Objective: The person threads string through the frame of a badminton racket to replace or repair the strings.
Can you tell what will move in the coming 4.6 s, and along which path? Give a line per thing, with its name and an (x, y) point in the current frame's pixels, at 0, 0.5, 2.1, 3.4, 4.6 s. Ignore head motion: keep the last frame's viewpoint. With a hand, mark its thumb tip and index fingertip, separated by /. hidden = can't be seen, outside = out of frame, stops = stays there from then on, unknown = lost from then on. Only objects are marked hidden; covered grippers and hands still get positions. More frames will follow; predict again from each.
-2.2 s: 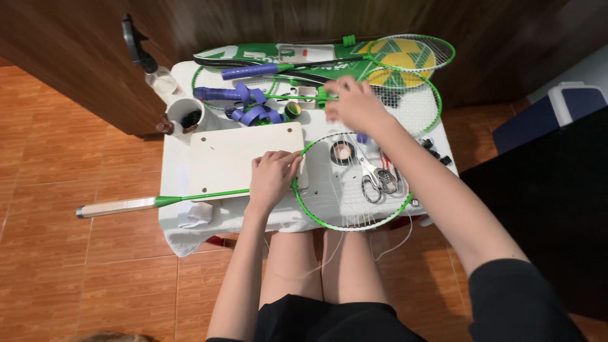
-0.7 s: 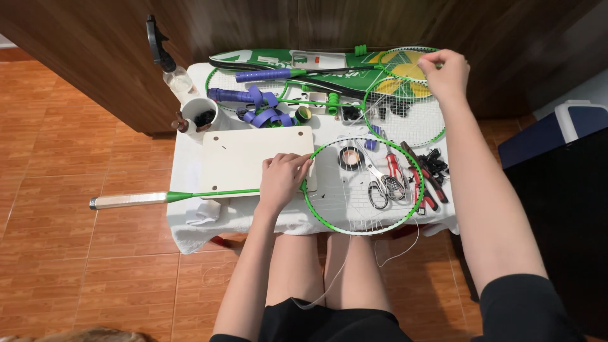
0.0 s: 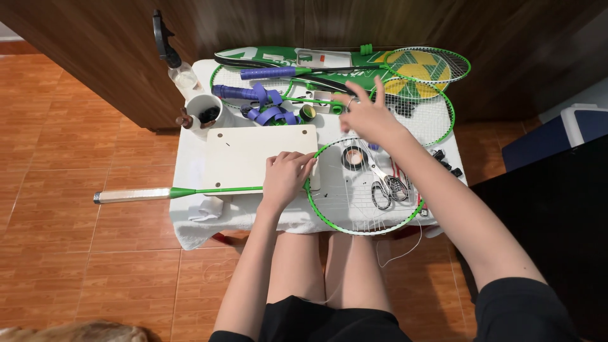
white racket string: (348, 190) (345, 191) (347, 177) hidden (411, 254)
left hand: (314, 163)/(315, 156) (312, 163)/(314, 156) (312, 163)/(314, 157) (311, 166)/(312, 160) (318, 200)/(316, 190)
right hand: (351, 129)/(350, 130) (339, 130)/(336, 128) (411, 67)/(403, 66) unknown

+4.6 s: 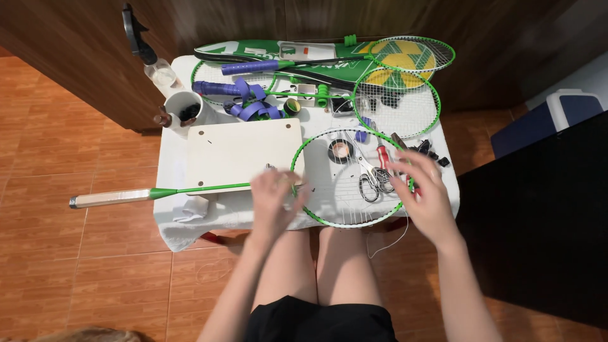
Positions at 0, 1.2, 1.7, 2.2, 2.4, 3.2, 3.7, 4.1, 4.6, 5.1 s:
white racket string: (397, 239) (371, 225) (373, 222) (373, 222) (373, 222) (375, 220) (405, 218) (404, 214) (405, 216) (404, 219)
left hand: (303, 192)/(301, 181) (345, 232)/(344, 230) (347, 236)/(345, 229) (342, 247)/(345, 231) (342, 233)/(347, 225) (346, 233)/(341, 227) (343, 234)/(346, 227) stops
right hand: (392, 180)/(390, 165) (374, 224)/(377, 216) (375, 223)/(376, 216) (374, 222)/(375, 216) (374, 222)/(375, 216) (387, 215)/(396, 204) (417, 183)/(412, 184) (443, 183)/(443, 181) (414, 190)/(408, 191) (413, 194)/(407, 193)

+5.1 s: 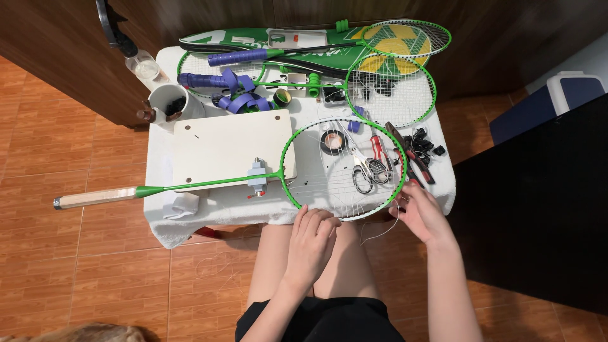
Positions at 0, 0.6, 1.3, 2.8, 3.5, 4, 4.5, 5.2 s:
white racket string: (397, 213) (398, 213) (399, 219) (362, 235) (386, 229) (399, 216) (398, 213) (365, 197)
left hand: (331, 230)/(335, 224) (331, 231)/(335, 225) (312, 188)/(305, 171) (288, 258)/(296, 254) (218, 281)/(216, 283) (248, 262)/(243, 259) (311, 212)/(324, 215) (292, 194)/(287, 198)
right hand: (407, 187)/(401, 186) (406, 186)/(404, 189) (429, 206)/(428, 206) (304, 251)/(304, 244) (357, 267)/(347, 256) (411, 192)/(408, 186) (413, 185)/(407, 186) (377, 181)/(379, 174)

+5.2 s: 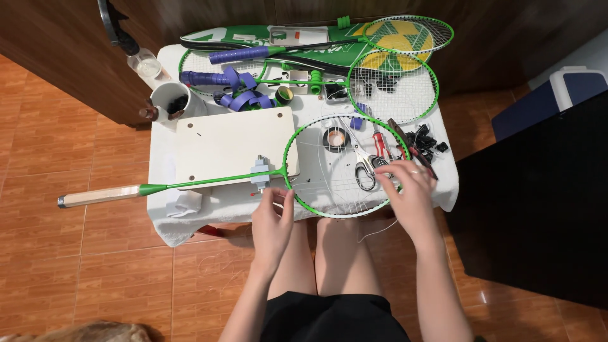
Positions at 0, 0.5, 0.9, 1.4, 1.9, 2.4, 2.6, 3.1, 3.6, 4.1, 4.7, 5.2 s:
white racket string: (366, 195) (328, 185) (304, 188) (305, 188) (394, 201) (395, 200) (395, 204) (392, 204) (384, 208) (413, 191) (394, 211) (295, 195)
left hand: (293, 192)/(287, 196) (285, 187)/(287, 190) (283, 194)/(284, 192) (283, 193)/(284, 202) (321, 203)/(318, 197) (321, 192)/(321, 184) (340, 190)/(337, 184) (365, 186)/(367, 181) (365, 186)/(368, 179) (362, 184)/(365, 176) (284, 177)/(280, 174) (286, 192)/(286, 201)
right hand: (378, 178)/(380, 172) (335, 190)/(332, 183) (310, 192)/(311, 187) (313, 188)/(313, 183) (394, 175)/(397, 173) (395, 173)/(395, 170) (404, 165)/(400, 159) (404, 181)/(400, 178) (410, 181)/(400, 178) (579, 236)/(573, 243) (468, 198)/(470, 182) (303, 215)/(301, 196)

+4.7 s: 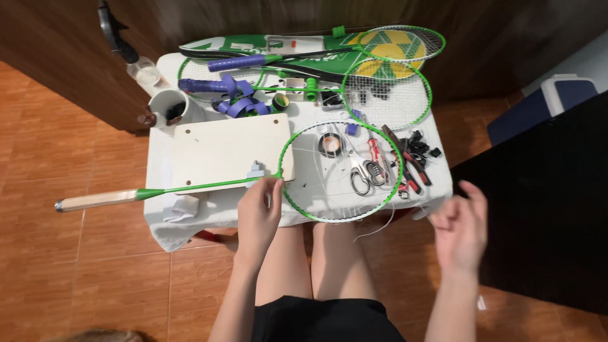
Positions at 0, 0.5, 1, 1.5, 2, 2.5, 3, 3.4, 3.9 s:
white racket string: (391, 217) (293, 201) (295, 207) (297, 209) (272, 217) (257, 253) (391, 219) (391, 212) (392, 213)
left hand: (283, 182)/(279, 179) (285, 197)/(284, 206) (288, 209)/(287, 210) (278, 204)/(283, 216) (217, 231)/(232, 243) (18, 336)/(74, 339) (299, 193)/(300, 186) (305, 191)/(305, 181) (337, 198)/(342, 185)
right hand: (463, 203)/(464, 188) (301, 219)/(299, 201) (305, 222)/(304, 201) (304, 223)/(304, 205) (307, 224)/(308, 206) (334, 209)/(334, 195) (376, 193)/(381, 189) (416, 173)/(415, 162) (403, 191)/(398, 195)

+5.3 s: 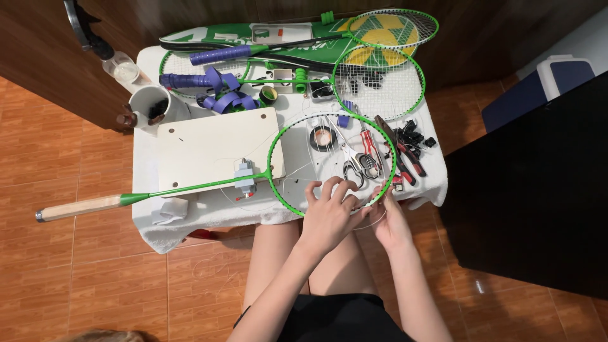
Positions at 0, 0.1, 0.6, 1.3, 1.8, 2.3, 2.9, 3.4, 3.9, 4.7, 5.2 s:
white racket string: (382, 215) (382, 213) (384, 213) (382, 212) (385, 205) (387, 198) (387, 195) (385, 202) (387, 205) (454, 110) hidden
left hand: (366, 209)/(352, 206) (366, 209)/(351, 206) (366, 209)/(352, 207) (365, 210)/(350, 207) (364, 211)/(352, 208) (354, 201)/(345, 198) (363, 215)/(349, 210) stops
right hand: (391, 189)/(383, 183) (392, 189)/(383, 185) (394, 187)/(389, 185) (403, 191)/(400, 186) (441, 177)/(434, 172) (375, 120)/(370, 119) (375, 125)/(374, 120) (395, 93)/(384, 93) (372, 115)/(373, 117) (599, 64)/(586, 75) unknown

